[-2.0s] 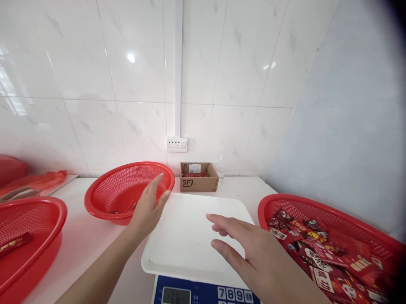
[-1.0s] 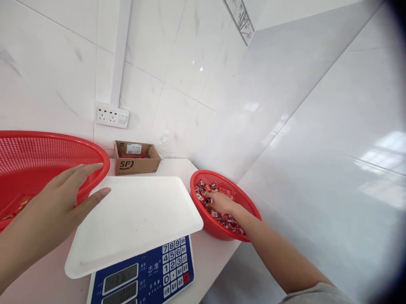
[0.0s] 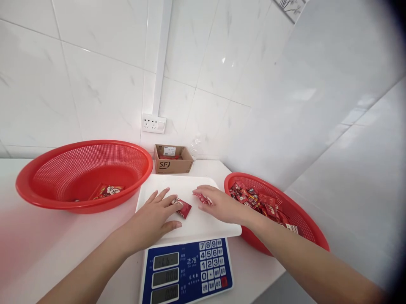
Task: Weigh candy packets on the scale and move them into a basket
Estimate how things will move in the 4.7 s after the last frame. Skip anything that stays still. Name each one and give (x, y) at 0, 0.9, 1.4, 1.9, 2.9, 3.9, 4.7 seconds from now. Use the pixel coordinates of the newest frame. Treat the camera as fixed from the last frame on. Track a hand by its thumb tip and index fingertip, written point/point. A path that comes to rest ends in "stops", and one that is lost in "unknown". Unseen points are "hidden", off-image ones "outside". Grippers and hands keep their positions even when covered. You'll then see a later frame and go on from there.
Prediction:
small dark red candy packet with white emblem: (183, 209) (182, 214) (171, 205) (176, 203) stops
red candy packet with white dot pattern: (204, 199) (190, 202) (195, 200) stops
red floral candy packet with white edges: hidden hidden hidden hidden hidden (242, 184) (188, 220)
left hand: (180, 223)/(187, 209) (184, 227)/(191, 217) (176, 215)/(177, 209) (169, 197)/(168, 194) (170, 202)/(170, 195) (172, 207)/(173, 199) (188, 236)/(192, 212)
right hand: (200, 203)/(192, 192) (202, 204)/(190, 200) (241, 208)/(234, 196) (246, 199)/(244, 199) (256, 200)/(247, 197) (243, 185)/(242, 181) (196, 224)/(188, 213)

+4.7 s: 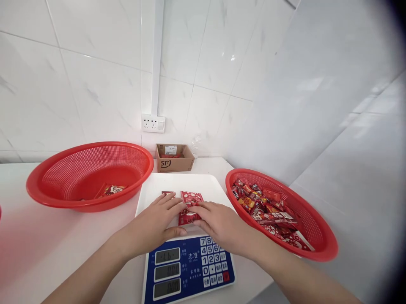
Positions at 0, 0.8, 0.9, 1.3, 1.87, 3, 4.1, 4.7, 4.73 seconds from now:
dark red candy packet with round white logo: hidden hidden hidden hidden hidden hidden (203, 182) (190, 198) (190, 198)
left hand: (187, 231)/(191, 208) (183, 231)/(194, 215) (183, 227)/(193, 214) (182, 223)/(190, 210) (178, 211)/(179, 200) (175, 211)/(179, 201) (181, 219)/(184, 203) (182, 213)/(189, 209) (181, 212)/(188, 209)
right hand: (195, 220)/(188, 210) (207, 196)/(197, 192) (204, 203)/(196, 195) (212, 198)/(209, 198) (243, 193)/(240, 185) unknown

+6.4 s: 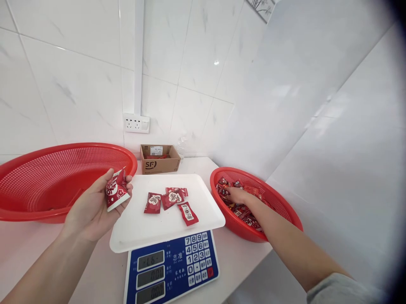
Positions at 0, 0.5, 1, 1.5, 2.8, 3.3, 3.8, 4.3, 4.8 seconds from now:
red floral candy packet with white edges: (117, 190) (118, 190) (119, 190) (122, 190) stops
left hand: (115, 173)/(124, 171) (115, 173)/(125, 171) (119, 174)/(128, 172) (122, 176)/(130, 173) (126, 177)/(132, 175) (125, 176)/(131, 175) (125, 176)/(130, 175) (128, 177)/(134, 176) (129, 178)/(135, 177)
right hand: (223, 195)/(223, 192) (226, 200)/(224, 197) (230, 185)/(226, 178) (222, 203)/(213, 196) (221, 201)/(222, 202) unknown

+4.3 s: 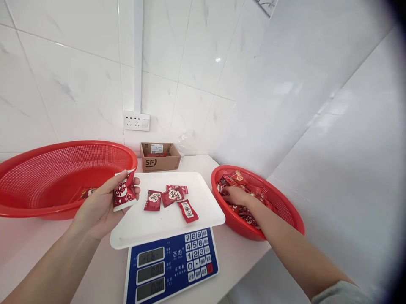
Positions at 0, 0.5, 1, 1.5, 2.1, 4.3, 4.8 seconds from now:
white and red CANDY packet: hidden hidden (225, 185) (177, 202) (168, 218) (166, 205) (166, 205)
right hand: (223, 195)/(221, 193) (220, 198)/(217, 188) (227, 181)/(222, 184) (186, 207)/(173, 201) (177, 208)/(168, 199) unknown

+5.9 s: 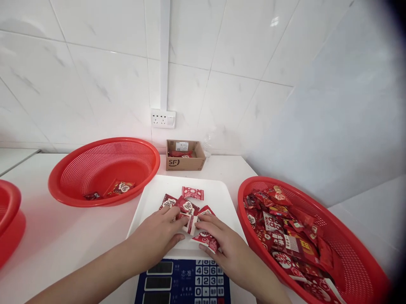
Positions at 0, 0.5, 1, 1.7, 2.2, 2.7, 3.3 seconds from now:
small dark red candy packet with white emblem: (168, 203) (168, 203) (171, 201) (189, 214) hidden hidden hidden
red floral candy packet with white edges: (207, 241) (216, 227) (306, 219) (222, 245) (368, 221) outside outside
left hand: (183, 233)/(192, 224) (181, 227)/(190, 221) (173, 207)/(180, 194) (181, 214)/(199, 189) (231, 194)/(234, 178) (262, 225)/(260, 221) (255, 230)/(263, 220)
right hand: (203, 244)/(192, 225) (209, 230)/(200, 215) (264, 201)/(261, 191) (209, 251)/(193, 228) (318, 213)/(323, 186) outside outside

